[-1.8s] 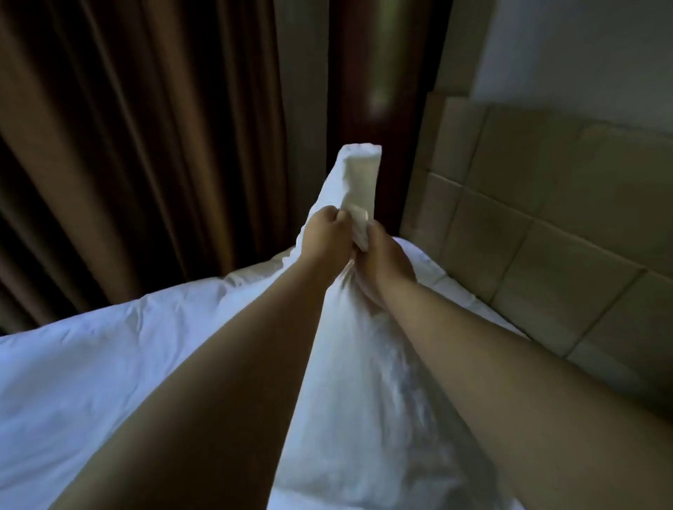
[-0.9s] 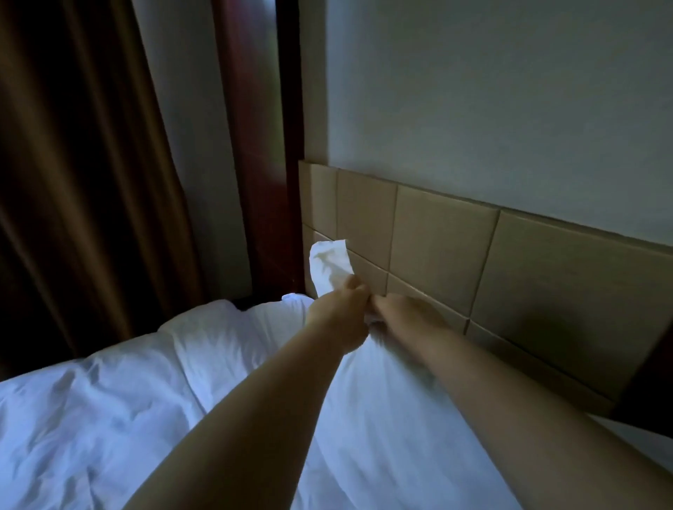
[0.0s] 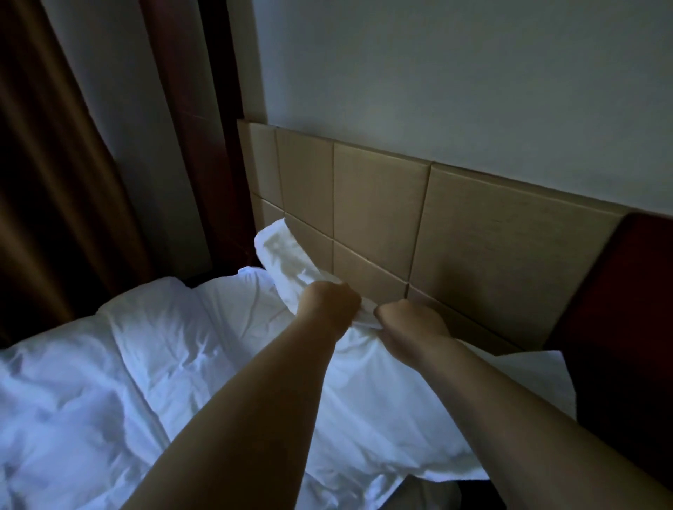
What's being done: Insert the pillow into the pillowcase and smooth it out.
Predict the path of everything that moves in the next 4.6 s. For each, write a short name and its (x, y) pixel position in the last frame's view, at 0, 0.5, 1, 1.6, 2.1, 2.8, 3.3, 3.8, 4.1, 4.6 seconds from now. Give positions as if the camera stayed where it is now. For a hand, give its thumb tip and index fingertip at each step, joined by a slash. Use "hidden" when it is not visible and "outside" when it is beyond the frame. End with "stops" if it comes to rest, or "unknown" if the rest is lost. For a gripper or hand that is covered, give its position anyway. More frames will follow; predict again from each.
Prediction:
white pillow in pillowcase: (379, 405) (361, 352) (306, 256) (277, 257) (289, 247) (291, 241) (298, 243) (297, 247) (295, 244) (283, 255)
left hand: (337, 306)/(344, 291) (301, 229)/(306, 225) (249, 149)/(246, 144) (218, 166)/(224, 164) (246, 166)/(249, 160) (257, 160)/(252, 151) (273, 177)/(277, 164) (273, 191)/(284, 178) (274, 183)/(285, 172) (275, 196)/(287, 190)
right hand: (380, 323)/(379, 318) (375, 253)/(373, 255) (281, 147)/(284, 150) (262, 191)/(270, 191) (268, 166)/(272, 170) (288, 165)/(287, 163) (293, 177)/(293, 167) (303, 185)/(312, 179) (287, 166)/(290, 163) (295, 190)/(284, 193)

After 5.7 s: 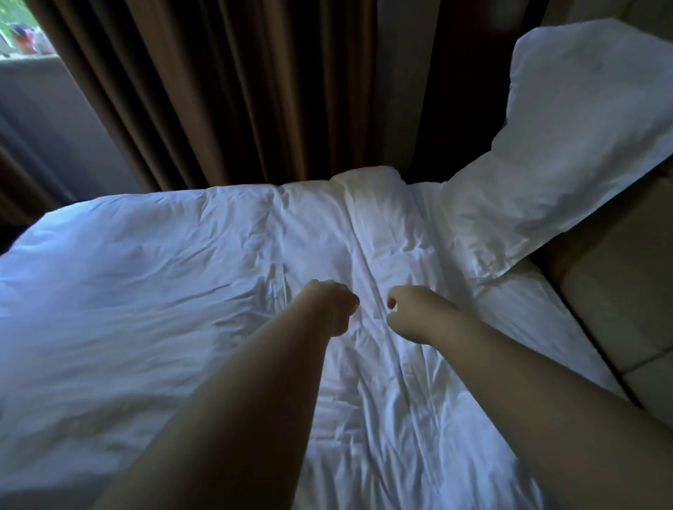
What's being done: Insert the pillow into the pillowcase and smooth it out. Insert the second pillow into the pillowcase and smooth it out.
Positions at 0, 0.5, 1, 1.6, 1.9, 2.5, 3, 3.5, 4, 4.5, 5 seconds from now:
white pillow in pillowcase: (147, 384) (147, 384) (172, 359) (177, 348) (260, 312) (530, 252) hidden outside outside outside outside
left hand: (342, 312)/(353, 306) (225, 313)/(239, 312) (265, 341)/(286, 334) (256, 307)/(258, 301) (276, 214)/(272, 213) outside unknown
right hand: (396, 311)/(392, 306) (274, 336)/(283, 333) (260, 362)/(280, 363) (258, 306)/(260, 315) (284, 217)/(295, 228) unknown

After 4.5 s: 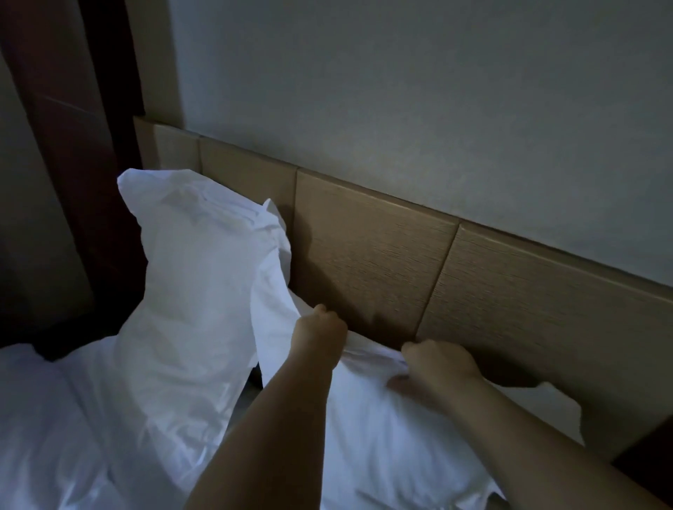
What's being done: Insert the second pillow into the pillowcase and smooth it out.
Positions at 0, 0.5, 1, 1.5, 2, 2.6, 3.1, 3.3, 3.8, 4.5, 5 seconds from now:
white pillow in pillowcase: (389, 442) (433, 385) (418, 408) (429, 407) (429, 437) (441, 435) (431, 414) (423, 417) (411, 413) (450, 441) (424, 393)
left hand: (331, 339)/(335, 329) (383, 255)/(383, 251) (383, 296)/(384, 290) (414, 282)/(404, 273) (402, 342)/(413, 322) (386, 282)/(388, 280) (384, 306)/(400, 282) (384, 323)/(407, 283) (351, 319)/(373, 274) (361, 221)/(356, 212) (369, 256)/(365, 253)
right hand: (400, 369)/(405, 359) (484, 275)/(472, 276) (458, 325)/(452, 318) (483, 320)/(473, 322) (411, 412)/(435, 367) (478, 318)/(458, 304) (476, 334)/(468, 331) (444, 344)/(453, 324) (431, 348)/(454, 337) (499, 294)/(507, 298) (474, 313)/(473, 313)

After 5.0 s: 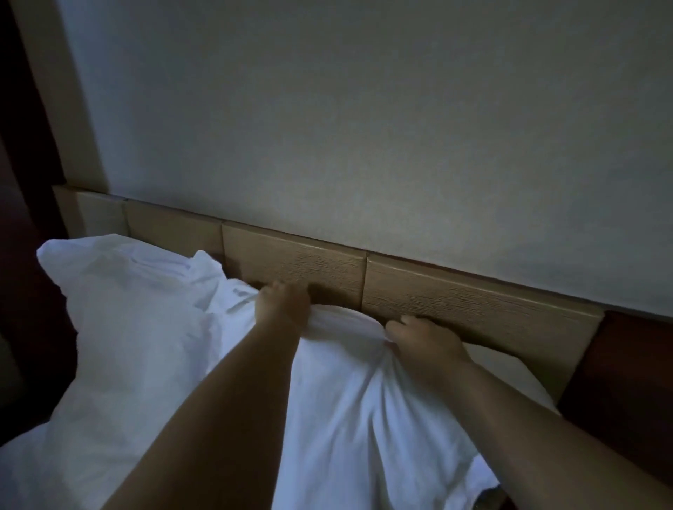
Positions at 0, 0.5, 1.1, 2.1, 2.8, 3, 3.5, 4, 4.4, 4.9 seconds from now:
white pillow in pillowcase: (352, 421) (341, 438) outside (322, 509) outside outside outside (322, 478) (320, 449) (209, 418)
left hand: (295, 297)/(293, 293) (289, 323)/(296, 296) (258, 428)/(273, 391) (268, 404)/(287, 355) (254, 373)/(260, 369) (226, 354)/(236, 339) (199, 331)/(207, 318) (291, 325)/(291, 316) (297, 348)/(305, 331) (254, 341)/(271, 321)
right hand: (389, 335)/(391, 335) (376, 374)/(367, 340) (353, 451)/(342, 407) (343, 444)/(378, 400) (361, 425)/(363, 413) (385, 413)/(385, 391) (410, 408)/(411, 376) (391, 382)/(391, 367) (382, 384)/(378, 373) (287, 356)/(283, 348)

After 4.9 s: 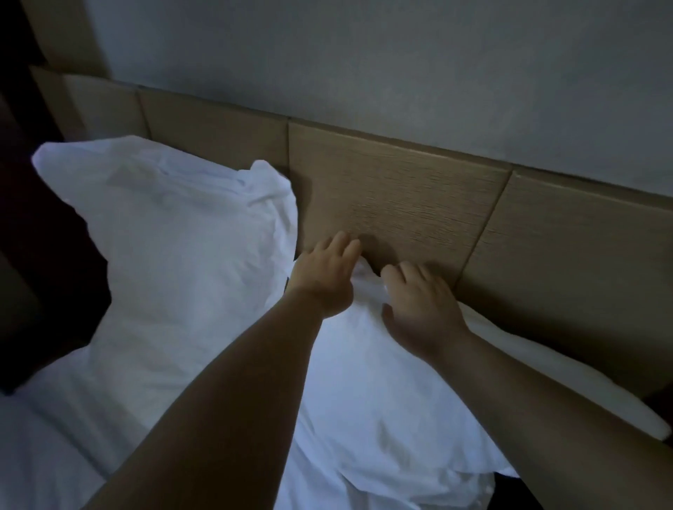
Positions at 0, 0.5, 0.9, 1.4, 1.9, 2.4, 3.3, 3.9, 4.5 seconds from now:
white pillow in pillowcase: (184, 273) (184, 273) (168, 258) (171, 328) (36, 317) (80, 312) (187, 315) (203, 309) (195, 300)
left hand: (339, 274)/(356, 250) (209, 243)/(212, 201) (208, 231)/(215, 210) (177, 268)/(180, 240) outside (26, 163)/(27, 157) (143, 217)/(144, 212) (216, 257)/(222, 222) (311, 267)/(309, 268)
right hand: (388, 293)/(381, 284) (257, 259)/(254, 252) (242, 241)/(231, 221) (205, 268)/(205, 266) (14, 184)/(40, 197) (90, 204)/(108, 206) (209, 240)/(206, 225) (252, 259)/(245, 250) (394, 290)/(385, 283)

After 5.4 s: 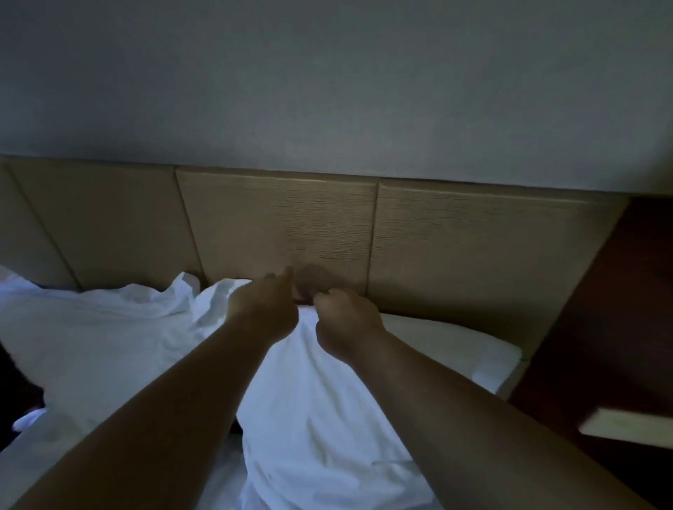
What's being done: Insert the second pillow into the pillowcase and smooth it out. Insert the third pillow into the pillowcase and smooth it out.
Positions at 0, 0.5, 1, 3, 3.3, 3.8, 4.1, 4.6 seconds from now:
white pillow in pillowcase: (342, 400) outside outside hidden hidden hidden hidden hidden
left hand: (287, 295)/(293, 272) outside outside unknown
right hand: (326, 312)/(317, 310) outside outside unknown

